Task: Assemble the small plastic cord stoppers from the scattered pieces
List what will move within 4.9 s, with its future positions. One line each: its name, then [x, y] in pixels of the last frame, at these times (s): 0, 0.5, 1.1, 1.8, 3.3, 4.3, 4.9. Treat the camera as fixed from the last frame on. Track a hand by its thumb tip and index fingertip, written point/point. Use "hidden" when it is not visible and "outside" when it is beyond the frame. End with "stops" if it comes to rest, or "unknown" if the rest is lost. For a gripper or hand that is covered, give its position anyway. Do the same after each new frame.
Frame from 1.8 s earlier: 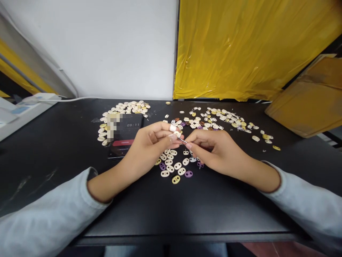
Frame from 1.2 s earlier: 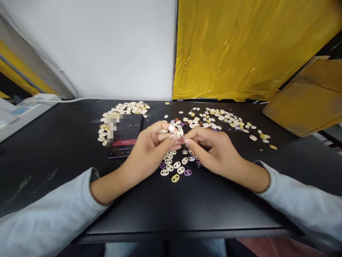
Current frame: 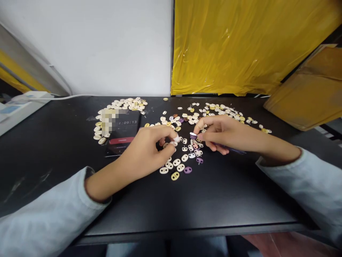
small red-handled screwdriver: [200, 133] [211, 123] [206, 128] [190, 133] [202, 143] [188, 138] [206, 127]
cream oval cord stopper: hidden [202, 129] [185, 136] [179, 134] [179, 138] [180, 136] [181, 139]
left hand: [172, 144]/[177, 145] [177, 147]/[175, 153] [187, 142]/[184, 138] [181, 137]/[185, 132] [178, 139]/[182, 142] [183, 137]/[184, 136] [186, 139]/[182, 132]
right hand: [197, 135]/[197, 137] [201, 128]/[202, 129] [187, 131]/[188, 138] [191, 136]/[188, 140] [194, 142]/[190, 147] [185, 139]/[187, 145] [190, 130]/[193, 138]

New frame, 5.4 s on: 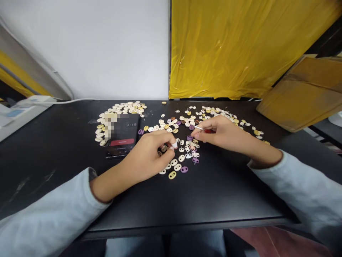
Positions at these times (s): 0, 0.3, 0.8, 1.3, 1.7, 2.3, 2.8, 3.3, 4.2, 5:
small red-handled screwdriver: [206, 131] [204, 126] [200, 141] [191, 140] [184, 137] [183, 140] [187, 133] [208, 135] [194, 129] [184, 139]
purple oval cord stopper: [192, 128] [191, 128] [181, 139] [172, 134] [173, 133] [177, 136] [175, 140] [169, 157] stops
cream oval cord stopper: hidden hidden hidden hidden hidden hidden hidden hidden [187, 137] [175, 135]
left hand: [170, 149]/[175, 152] [172, 152]/[174, 156] [180, 140]/[180, 137] [178, 137]/[176, 133] [177, 137]/[176, 133] [182, 140]/[182, 135] [175, 143]/[181, 137] [168, 148]/[175, 150] [178, 148]/[182, 140] [178, 138]/[178, 145]
right hand: [195, 136]/[195, 141] [193, 129]/[194, 130] [187, 141]/[190, 144] [187, 143]/[183, 141] [188, 141]/[187, 145] [183, 142]/[184, 144] [185, 137]/[186, 141] [196, 141]/[193, 137] [187, 135]/[190, 140] [189, 140]/[188, 144]

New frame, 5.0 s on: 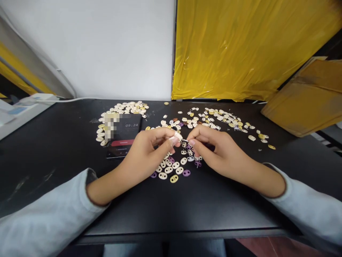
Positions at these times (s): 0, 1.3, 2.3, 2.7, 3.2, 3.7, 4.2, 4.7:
small red-handled screwdriver: [187, 141] [203, 131] [200, 128] [196, 139] [190, 143] [199, 147] [196, 147] [187, 141]
cream oval cord stopper: hidden hidden [196, 132] [185, 146] [181, 141] [181, 142] [181, 141] [180, 137]
left hand: [181, 141]/[181, 148] [176, 142]/[178, 146] [177, 149]/[183, 144] [190, 152]/[190, 153] [183, 144]/[182, 150] [184, 148]/[185, 151] [183, 146]/[184, 148] [184, 141]/[183, 146]
right hand: [192, 143]/[191, 147] [194, 137]/[196, 140] [194, 134]/[198, 134] [186, 149]/[194, 149] [192, 146]/[194, 151] [192, 150]/[193, 154] [190, 148]/[190, 152] [188, 144]/[189, 144]

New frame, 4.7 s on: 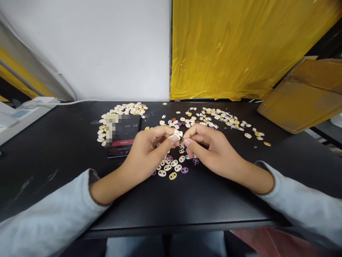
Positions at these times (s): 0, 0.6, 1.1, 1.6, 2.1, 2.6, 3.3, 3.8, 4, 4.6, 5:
small red-handled screwdriver: [184, 139] [197, 136] [202, 124] [203, 125] [208, 133] [208, 136] [203, 141] [196, 142] [196, 142] [190, 147] [188, 143]
cream oval cord stopper: hidden hidden hidden [197, 128] [193, 134] [191, 138] [185, 147] [182, 140] [180, 138] [181, 142] [177, 137]
purple two-hole stopper shell: [184, 170] [184, 170] [184, 170] [184, 170] [188, 168] [182, 172] [173, 178] stops
left hand: [181, 139]/[180, 144] [169, 145]/[173, 149] [173, 153]/[178, 155] [182, 166]/[180, 162] [177, 169]/[189, 169] [183, 172]/[188, 170] [186, 153]/[186, 147] [182, 143]/[183, 141] [182, 142]/[182, 141] [182, 145]/[183, 143] [179, 137]/[179, 136]
right hand: [185, 142]/[186, 142] [193, 139]/[194, 144] [197, 127]/[200, 130] [199, 130]/[204, 132] [198, 136]/[200, 137] [194, 138]/[191, 141] [186, 150]/[190, 150] [191, 145]/[193, 150] [193, 144]/[192, 151] [190, 149]/[192, 157] [189, 147]/[188, 148]

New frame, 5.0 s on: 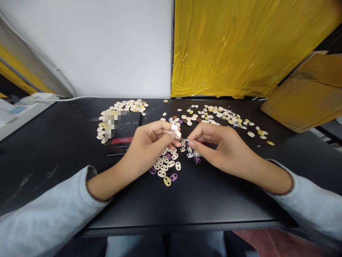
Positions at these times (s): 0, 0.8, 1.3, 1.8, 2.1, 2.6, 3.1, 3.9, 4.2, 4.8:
small red-handled screwdriver: [189, 141] [199, 140] [190, 143] [201, 131] [220, 123] [212, 130] [200, 143] [229, 118] [218, 125] [202, 137]
cream oval cord stopper: [178, 134] [177, 137] [181, 139] [183, 142] [178, 141] hidden hidden hidden hidden hidden
reddish-brown oval cord stopper: hidden hidden hidden hidden [206, 138] [204, 134] [189, 146] [172, 169] stops
dark brown oval cord stopper: hidden hidden hidden hidden [205, 129] [205, 129] [205, 129] [205, 129] [205, 129] [187, 143]
left hand: [180, 135]/[181, 134] [182, 140]/[182, 139] [185, 142]/[186, 142] [182, 143]/[189, 142] [177, 144]/[181, 146] [176, 153]/[179, 156] [191, 150]/[191, 143] [177, 154]/[180, 155] [185, 165]/[186, 170] [187, 147]/[186, 148]
right hand: [190, 145]/[189, 146] [194, 143]/[191, 146] [189, 145]/[190, 149] [199, 134]/[200, 137] [208, 128]/[210, 129] [202, 138]/[202, 138] [191, 150]/[188, 141] [214, 123]/[212, 124] [206, 132]/[205, 129] [189, 144]/[190, 147]

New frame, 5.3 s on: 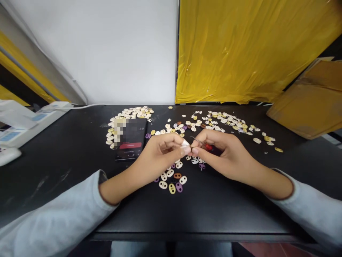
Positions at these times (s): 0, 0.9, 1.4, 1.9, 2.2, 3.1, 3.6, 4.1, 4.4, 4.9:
small red-handled screwdriver: [205, 146] [193, 147] [197, 153] [191, 143] [192, 142] [212, 130] [208, 133] [205, 133] [194, 130] [203, 138]
dark brown oval cord stopper: [190, 150] [184, 143] [188, 151] [187, 139] [188, 141] hidden hidden hidden hidden hidden
left hand: [195, 152]/[191, 153] [189, 146]/[186, 140] [189, 153]/[192, 152] [190, 141]/[187, 135] [190, 144]/[190, 139] [171, 143]/[176, 140] [173, 139]/[177, 138] [170, 140]/[179, 140] [176, 141]/[182, 140] [187, 139]/[183, 131]
right hand: [193, 151]/[194, 154] [196, 147]/[197, 151] [194, 154]/[193, 156] [191, 143]/[192, 145] [193, 145]/[190, 142] [208, 132]/[211, 139] [205, 135]/[205, 138] [198, 135]/[201, 140] [186, 132]/[184, 134] [187, 138]/[187, 142]

